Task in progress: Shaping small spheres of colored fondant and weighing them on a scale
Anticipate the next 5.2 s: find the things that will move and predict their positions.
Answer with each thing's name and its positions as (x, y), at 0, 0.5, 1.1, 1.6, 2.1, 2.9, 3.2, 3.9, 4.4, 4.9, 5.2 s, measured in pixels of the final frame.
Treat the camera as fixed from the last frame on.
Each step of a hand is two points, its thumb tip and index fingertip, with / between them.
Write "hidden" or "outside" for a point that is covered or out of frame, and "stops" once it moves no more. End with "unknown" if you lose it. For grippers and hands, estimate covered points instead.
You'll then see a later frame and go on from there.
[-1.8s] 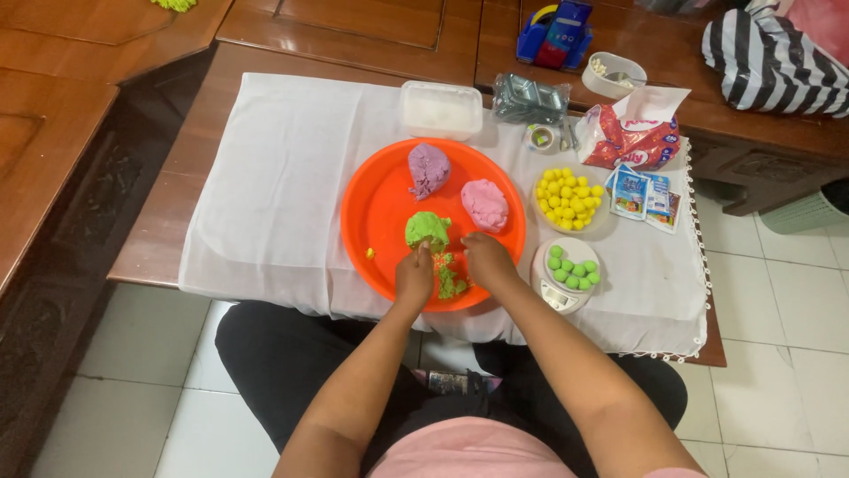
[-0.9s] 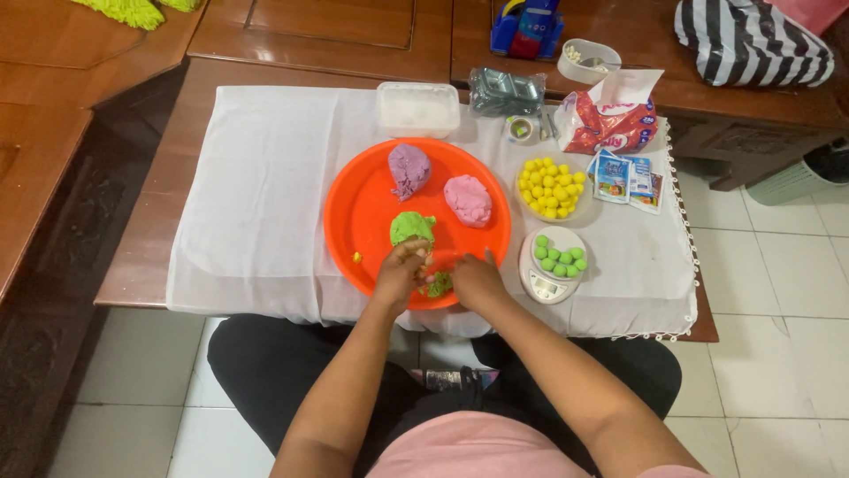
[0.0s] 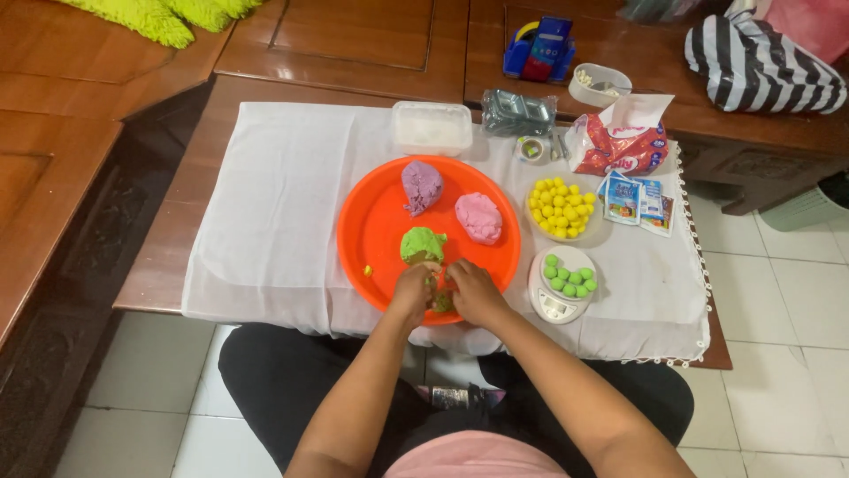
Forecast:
small green fondant ball: (431, 281) (429, 271) (433, 274) (431, 270) (436, 270) (444, 264) stops
left hand: (430, 265)/(439, 266) (428, 252)/(435, 257) (433, 251)/(446, 271) (419, 245)/(435, 257) (430, 250)/(438, 271) (449, 259)/(454, 265) (445, 259)/(450, 268) (437, 248)/(448, 262) (443, 257)/(451, 268) stops
right hand: (455, 294)/(449, 279) (447, 266)/(453, 246) (446, 270)/(454, 248) (462, 261)/(466, 248) (447, 284)/(443, 258) (449, 267)/(447, 258) (445, 269)/(443, 257) (442, 269)/(443, 248) (445, 267)/(444, 254) stops

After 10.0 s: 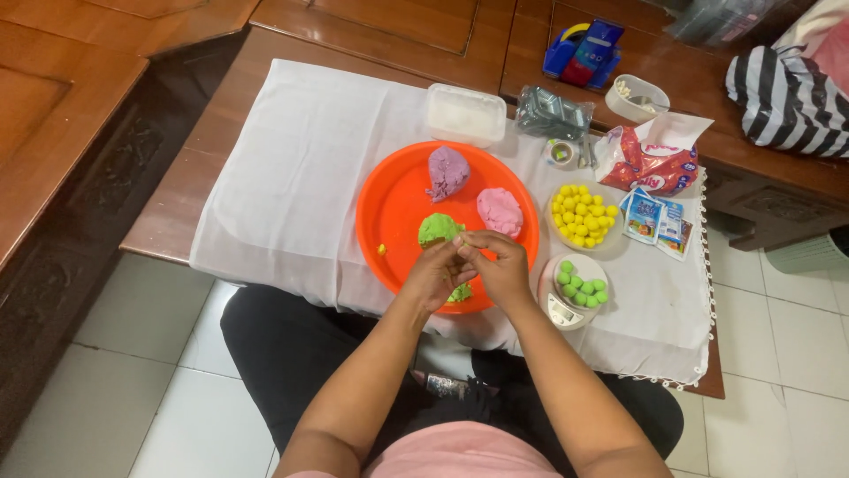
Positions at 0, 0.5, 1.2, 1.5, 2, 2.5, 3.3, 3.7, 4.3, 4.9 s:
small green fondant ball: (459, 240) (460, 234) (462, 242) (465, 246) (584, 252) (579, 265) hidden hidden hidden hidden
left hand: (461, 236)/(464, 246) (459, 229)/(467, 247) (463, 238)/(466, 250) (461, 232)/(469, 247) (478, 291)/(477, 276) (464, 270)/(458, 270) (435, 259)/(433, 258) (434, 242)/(433, 249) (453, 249)/(437, 215) (460, 253)/(452, 215)
right hand: (458, 250)/(461, 239) (466, 242)/(468, 233) (467, 250)/(467, 238) (464, 251)/(465, 236) (577, 256)/(588, 242) (581, 266)/(582, 260) (471, 269)/(465, 252) (469, 239)/(463, 219) (454, 234)/(455, 231) (464, 270)/(470, 245)

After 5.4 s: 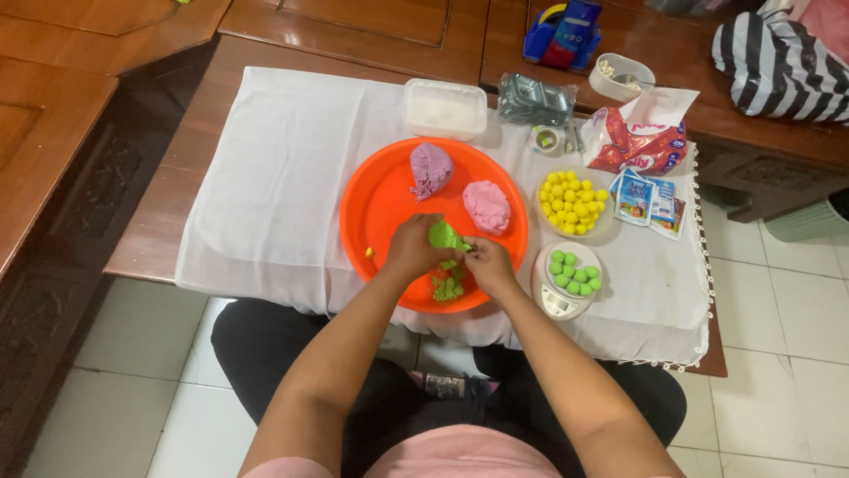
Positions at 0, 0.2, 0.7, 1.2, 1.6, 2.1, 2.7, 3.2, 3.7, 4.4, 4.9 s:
large green fondant lump: (439, 236) (439, 241) (403, 218) (397, 212) (394, 215) (421, 219) (442, 229) stops
small green fondant ball: hidden hidden hidden hidden hidden hidden hidden (449, 262) (442, 263) (432, 265) (438, 274)
left hand: (456, 254)/(440, 216) (457, 257)/(437, 222) (422, 228)/(394, 201) (416, 222)/(387, 196) (413, 225)/(384, 198) (442, 234)/(416, 201) (446, 233)/(436, 215) (426, 228)/(448, 242) (423, 225)/(433, 252) (418, 241)/(423, 259) (444, 249)/(445, 262)
right hand: (459, 256)/(463, 237) (462, 261)/(465, 244) (451, 242)/(440, 230) (455, 265)/(448, 261) (419, 249)/(420, 243) (459, 273)/(451, 263) (466, 279)/(464, 278) (456, 268)/(453, 257) (474, 258)/(471, 249) (470, 272)/(463, 267) (459, 250)/(454, 243)

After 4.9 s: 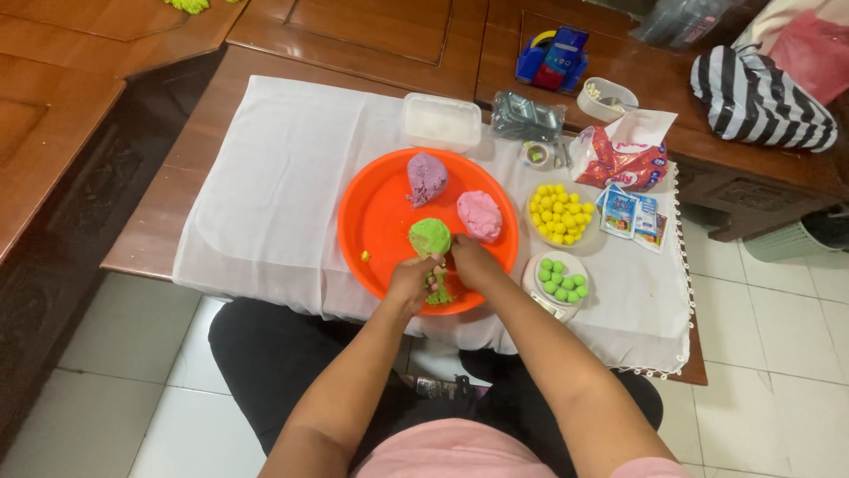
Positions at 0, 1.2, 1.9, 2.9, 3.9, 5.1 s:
right hand: (453, 254)/(448, 247) (458, 265)/(460, 256) (455, 267)/(459, 263) (453, 269)/(457, 270) (454, 265)/(455, 264) (456, 267)/(463, 262)

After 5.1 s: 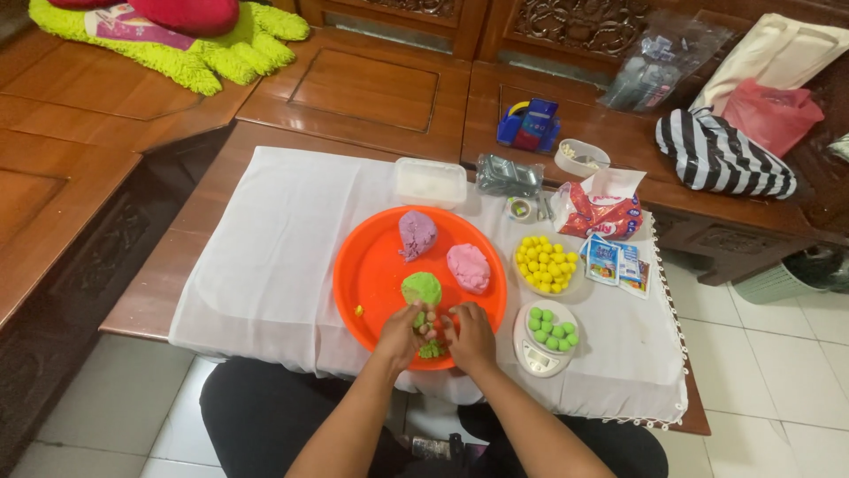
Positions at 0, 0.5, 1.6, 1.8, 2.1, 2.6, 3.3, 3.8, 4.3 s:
left hand: (419, 301)/(430, 307) (414, 314)/(425, 313) (403, 297)/(412, 324) (412, 312)/(418, 309) (416, 298)/(419, 303) (400, 298)/(410, 317) (413, 299)/(418, 291) (401, 288)/(421, 306) (420, 299)/(431, 318)
right hand: (443, 318)/(451, 314) (442, 319)/(450, 317) (439, 320)/(447, 318) (439, 321)/(447, 319) (450, 317)/(452, 315) (436, 323)/(438, 321) (437, 328)/(442, 328) (440, 310)/(441, 302) (428, 328)/(428, 318)

